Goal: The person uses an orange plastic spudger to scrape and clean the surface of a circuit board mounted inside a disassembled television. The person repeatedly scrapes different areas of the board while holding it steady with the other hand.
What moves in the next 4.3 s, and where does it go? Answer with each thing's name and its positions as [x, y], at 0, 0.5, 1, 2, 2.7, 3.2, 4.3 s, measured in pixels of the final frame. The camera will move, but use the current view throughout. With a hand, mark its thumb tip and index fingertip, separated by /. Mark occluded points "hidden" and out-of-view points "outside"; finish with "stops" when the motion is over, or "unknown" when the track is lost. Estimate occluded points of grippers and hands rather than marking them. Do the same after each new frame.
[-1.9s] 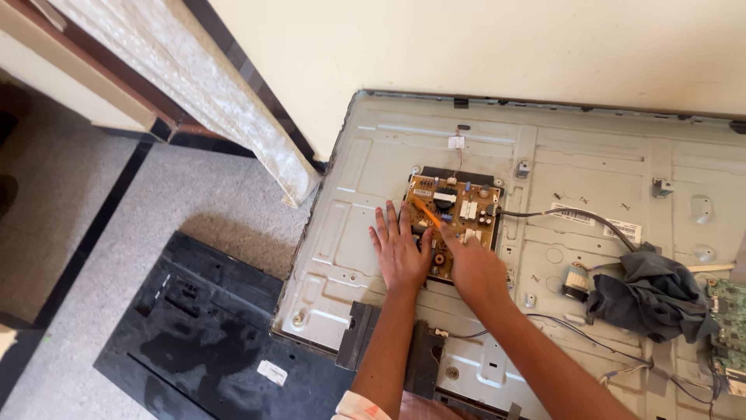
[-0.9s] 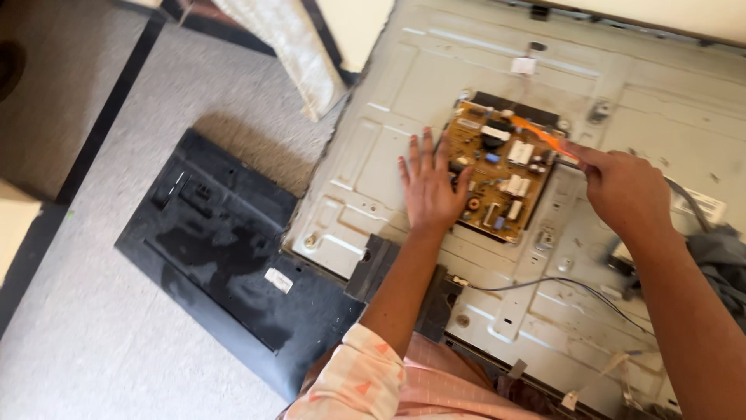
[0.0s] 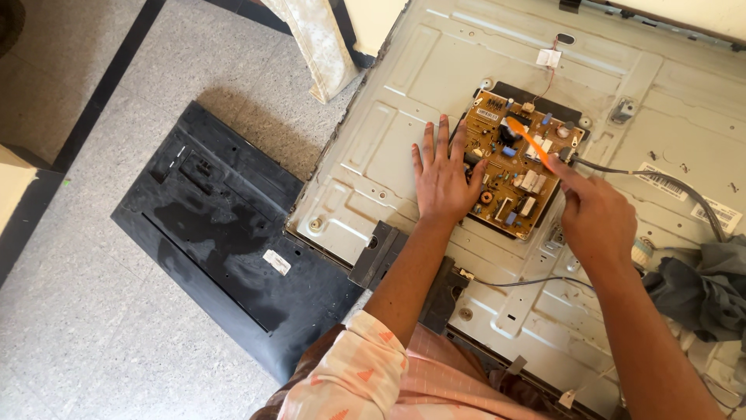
orange plastic toothbrush-like tool: [539, 149] [562, 147] [565, 143] [557, 146] [552, 139] [533, 135] [557, 160]
right hand: [571, 185]/[556, 159] [587, 180]/[575, 158] [599, 176]/[587, 156] [553, 187]/[560, 161] [551, 175]/[554, 152] [528, 176]/[537, 149] [567, 203]/[563, 174]

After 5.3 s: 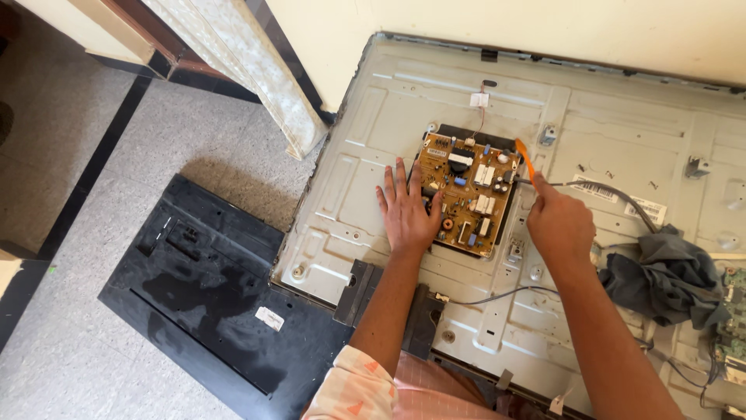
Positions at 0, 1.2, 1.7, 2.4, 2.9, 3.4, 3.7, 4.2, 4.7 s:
orange plastic toothbrush-like tool: [529, 166] [556, 217] [577, 195] [608, 162] [549, 170] [556, 166] [533, 186] [529, 204] [525, 191]
right hand: [540, 200]/[535, 177] [501, 128]/[510, 129] [474, 115]/[473, 118] [474, 107]/[473, 114] [497, 101]/[496, 104] [580, 165]/[578, 161] [559, 219]/[545, 187] [542, 242]/[537, 203] [551, 221]/[535, 194]

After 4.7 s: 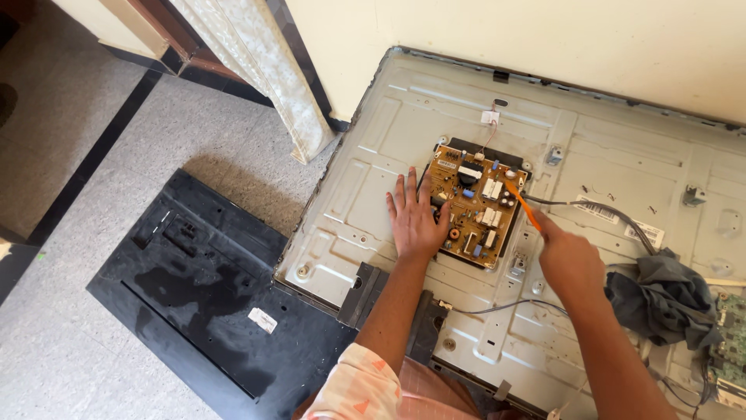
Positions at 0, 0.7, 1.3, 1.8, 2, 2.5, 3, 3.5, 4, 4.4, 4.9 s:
orange plastic toothbrush-like tool: [526, 209] [522, 232] [559, 238] [551, 242] [548, 243] [468, 212] [481, 218] [494, 237] [506, 247] [508, 237] [515, 240]
left hand: [448, 203]/[424, 170] [445, 202]/[420, 167] [434, 205]/[433, 187] [432, 207]/[436, 189] [432, 208]/[436, 188] [430, 204]/[424, 173] [438, 200]/[426, 168] stops
right hand: [550, 239]/[535, 212] [545, 262]/[529, 230] [594, 269]/[576, 240] [581, 270]/[569, 245] [576, 269]/[565, 245] [497, 230]/[484, 213] [512, 236]/[494, 218] [519, 259]/[506, 238] [531, 261]/[513, 242] [535, 257]/[520, 235] [550, 267]/[537, 248]

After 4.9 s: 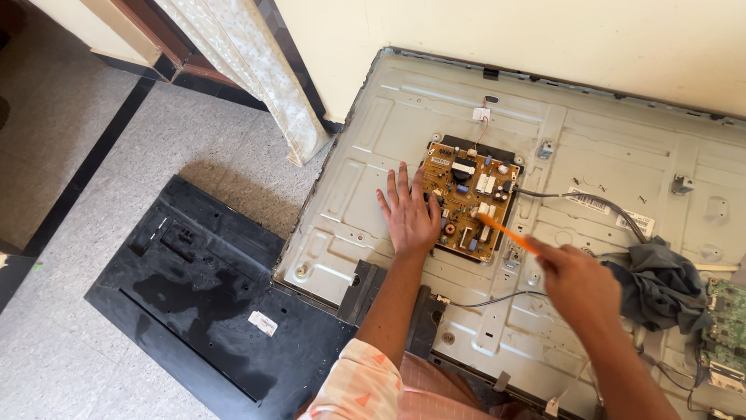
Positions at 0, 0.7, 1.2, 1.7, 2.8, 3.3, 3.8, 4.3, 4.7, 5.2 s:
orange plastic toothbrush-like tool: [511, 234] [531, 246] [506, 261] [498, 284] [475, 239] [463, 236] [449, 210] [450, 194] [466, 196] [453, 181]
left hand: [433, 197]/[419, 166] [430, 197]/[417, 167] [432, 197]/[418, 167] [431, 197]/[417, 166] [429, 197]/[416, 166] [430, 196]/[416, 166] [430, 196]/[416, 166] [428, 185]/[412, 158] [410, 212]/[396, 189] [413, 213]/[402, 187]
right hand: [546, 260]/[532, 241] [557, 278]/[542, 248] [515, 309]/[523, 268] [506, 336]/[514, 290] [490, 290]/[488, 245] [483, 276]/[471, 236] [459, 247]/[461, 212] [470, 218]/[459, 195] [491, 209]/[471, 191] [479, 207]/[461, 180]

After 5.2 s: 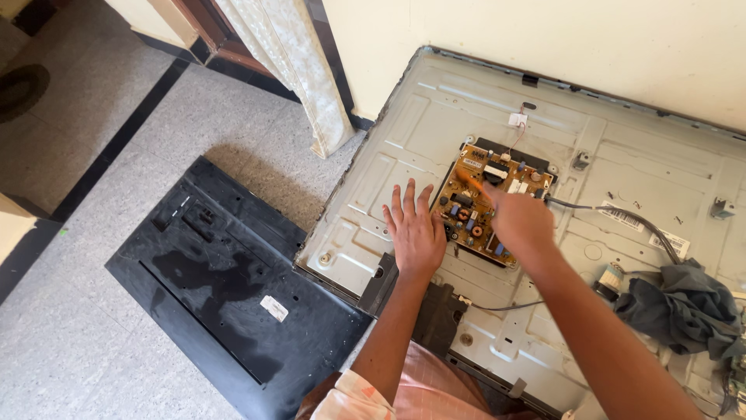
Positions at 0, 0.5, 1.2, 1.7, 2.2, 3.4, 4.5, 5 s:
orange plastic toothbrush-like tool: [478, 186] [488, 200] [458, 218] [468, 228] [484, 228] [462, 249] [548, 253] [570, 266]
left hand: [435, 213]/[427, 186] [429, 210]/[422, 182] [424, 209]/[416, 181] [420, 209]/[410, 180] [418, 209]/[410, 181] [415, 208]/[405, 180] [428, 213]/[422, 201] [451, 251]/[442, 246]
right hand: [502, 213]/[486, 185] [511, 215]/[490, 198] [487, 242]/[466, 219] [492, 243]/[470, 225] [518, 244]/[490, 228] [487, 302]/[467, 256] [580, 290]/[560, 256] [589, 299]/[580, 265]

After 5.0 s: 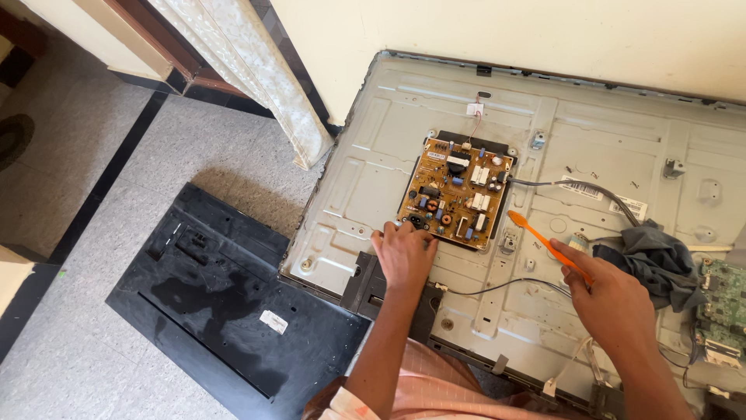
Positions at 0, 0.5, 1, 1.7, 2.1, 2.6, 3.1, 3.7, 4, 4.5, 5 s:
orange plastic toothbrush-like tool: [547, 243] [555, 232] [505, 230] [505, 208] [493, 251] [491, 231] [491, 229] [491, 186] [490, 180] [497, 168] [499, 173]
left hand: [435, 244]/[426, 240] [256, 160]/[246, 153] [426, 227]/[413, 205] [427, 234]/[418, 212] stops
right hand: [568, 272]/[556, 240] [571, 260]/[563, 226] [528, 273]/[519, 236] [506, 245]/[510, 215] [515, 290]/[505, 260] [508, 266]/[498, 239] [512, 262]/[500, 235] [492, 219]/[497, 193] [492, 214]/[497, 185] [501, 189]/[502, 169] [506, 200]/[503, 177]

